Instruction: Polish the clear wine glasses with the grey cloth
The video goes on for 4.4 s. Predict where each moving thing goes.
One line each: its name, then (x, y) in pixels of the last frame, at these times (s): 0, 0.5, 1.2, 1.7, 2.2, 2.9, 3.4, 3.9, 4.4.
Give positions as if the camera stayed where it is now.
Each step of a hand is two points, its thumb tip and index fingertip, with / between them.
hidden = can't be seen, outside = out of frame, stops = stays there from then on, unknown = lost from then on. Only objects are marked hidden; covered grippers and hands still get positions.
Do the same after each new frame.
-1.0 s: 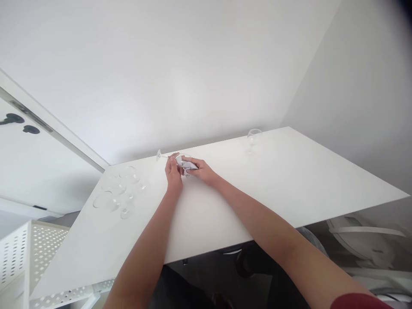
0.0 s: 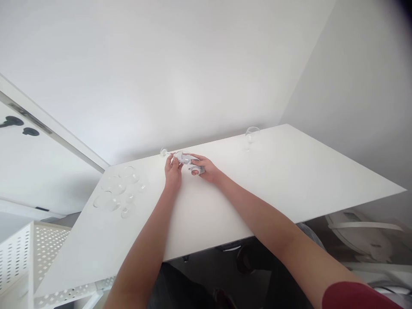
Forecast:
grey cloth: (190, 163) (188, 162) (188, 165) (189, 165) (191, 163) (190, 168) (191, 164) (205, 158) (210, 148)
clear wine glass: (178, 158) (176, 154) (177, 156) (178, 156) (179, 154) (177, 159) (176, 160) (194, 159) (187, 162)
left hand: (177, 157)/(177, 153) (181, 158)/(179, 151) (178, 157)/(180, 150) (181, 158)/(181, 152) (182, 159)/(180, 153) (173, 157)/(183, 152) (175, 156)/(181, 152) (176, 155)/(192, 161) (194, 165)/(193, 162)
right hand: (190, 162)/(184, 156) (189, 162)/(182, 156) (188, 166)/(182, 157) (190, 166)/(183, 156) (191, 165)/(185, 155) (190, 170)/(181, 159) (190, 165)/(183, 157) (203, 151)/(201, 150) (216, 140)/(209, 143)

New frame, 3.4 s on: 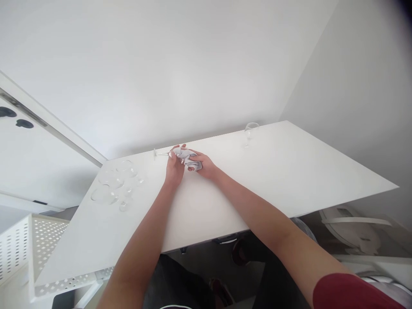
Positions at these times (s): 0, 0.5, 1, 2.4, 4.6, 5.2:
grey cloth: (190, 160) (204, 153) (209, 144) (200, 146) hidden (198, 152)
clear wine glass: (174, 154) (193, 154) (186, 157) (181, 153) (197, 154) (197, 158)
left hand: (173, 151)/(180, 147) (175, 150)/(190, 156) (192, 161)/(192, 157) (187, 154)/(189, 156) (199, 164)/(197, 171) (196, 161)/(196, 173)
right hand: (188, 160)/(181, 152) (201, 147)/(200, 146) (215, 136)/(207, 138) (203, 143)/(204, 142) unknown

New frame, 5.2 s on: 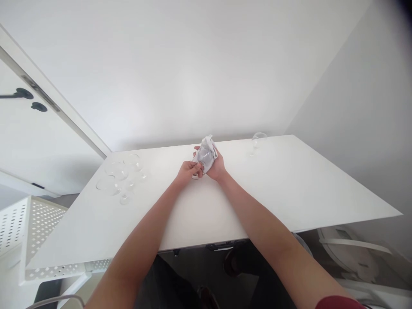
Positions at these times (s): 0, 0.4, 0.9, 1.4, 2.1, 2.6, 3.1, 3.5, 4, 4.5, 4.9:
grey cloth: (206, 154) (202, 153) (203, 151) (196, 156) (198, 162) (196, 160) (196, 162) (196, 164) (198, 166) (198, 168) (205, 156)
clear wine glass: (203, 160) (197, 155) (198, 156) (194, 156) (195, 155) (194, 154) (195, 154) (192, 155) (188, 157) (188, 156) (183, 154)
left hand: (202, 163)/(201, 175) (196, 157)/(198, 170) (195, 164)/(192, 155) (190, 155)/(189, 155) (191, 155)/(191, 160) (191, 162)/(188, 164) (192, 163)/(187, 165) (189, 156)/(188, 152) (187, 153)/(191, 149) (184, 153)/(190, 149) (177, 150)/(185, 148)
right hand: (211, 143)/(197, 150) (204, 151)/(195, 159) (196, 155)/(197, 155) (190, 163)/(194, 158) (192, 161)/(194, 160) (191, 169)/(193, 152) (191, 157)/(193, 153) (193, 155)/(192, 159) (193, 156)/(192, 165) (190, 159)/(193, 168) (209, 144)/(206, 151)

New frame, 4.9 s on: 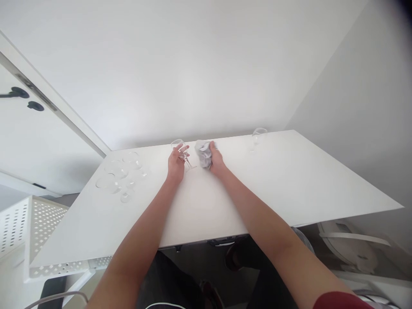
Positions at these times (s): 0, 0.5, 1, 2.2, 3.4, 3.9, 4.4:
grey cloth: (204, 154) (194, 168) (197, 167) (202, 165) hidden hidden hidden
clear wine glass: (182, 152) (182, 152) (184, 152) (192, 156) (189, 154) (234, 144) (244, 141)
left hand: (176, 148)/(184, 145) (178, 149)/(182, 143) (180, 150)/(183, 144) (200, 162)/(188, 148) (193, 154)/(182, 142) (191, 152)/(190, 148) (189, 151)/(191, 153)
right hand: (209, 141)/(206, 148) (193, 155)/(194, 157) (190, 153)/(192, 157) (198, 155)/(201, 158) (191, 177)/(189, 171) (215, 168)/(221, 159) (223, 163)/(230, 156)

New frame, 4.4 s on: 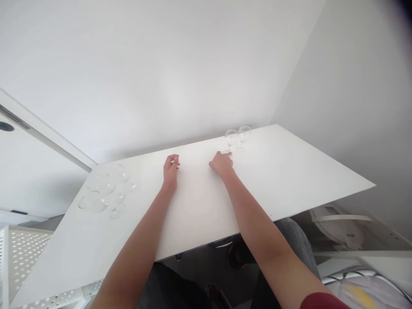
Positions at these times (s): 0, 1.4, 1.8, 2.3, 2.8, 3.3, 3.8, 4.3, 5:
grey cloth: hidden hidden hidden hidden hidden hidden (186, 172) (186, 172) (191, 165)
clear wine glass: (126, 177) (126, 177) (126, 177) (126, 177) (126, 177) (126, 177) (126, 177) (124, 177) (154, 163)
left hand: (177, 157)/(179, 158) (177, 158)/(180, 162) (177, 158)/(180, 162) (177, 158)/(181, 162) (175, 157)/(180, 162) (174, 156)/(179, 162) (129, 168)/(145, 161) (113, 179)/(128, 173) (150, 163)/(155, 161)
right hand: (213, 164)/(220, 156) (218, 159)/(224, 149) (219, 159)/(225, 150) (218, 160)/(224, 153) (218, 159)/(225, 153) (177, 166)/(178, 170) (180, 158)/(181, 165) (179, 160)/(181, 167) (197, 144)/(187, 149)

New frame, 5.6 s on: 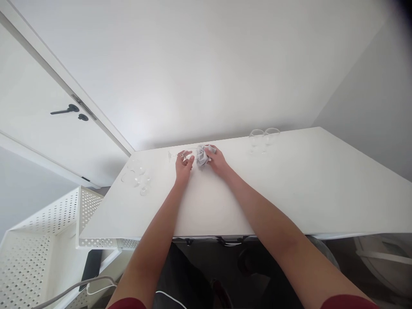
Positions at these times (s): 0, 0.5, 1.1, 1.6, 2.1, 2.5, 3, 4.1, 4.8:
grey cloth: (204, 156) (204, 154) (197, 156) (199, 159) (194, 160) (200, 158) stops
clear wine glass: (184, 156) (186, 156) (190, 151) (190, 158) (187, 157) (192, 155) (193, 156) (189, 157) (190, 157)
left hand: (194, 157)/(189, 153) (194, 155)/(190, 152) (194, 155)/(193, 155) (192, 156)/(194, 151) (186, 152)/(191, 160) (192, 154)/(195, 155) (191, 154)/(195, 156) (187, 151)/(187, 162) (187, 153)/(191, 155)
right hand: (207, 149)/(207, 148) (204, 153)/(210, 152) (198, 160)/(197, 143) (199, 153)/(199, 146) (191, 167)/(192, 149) (201, 153)/(200, 147) (201, 153)/(201, 147) (195, 160)/(195, 152) (197, 160)/(196, 151)

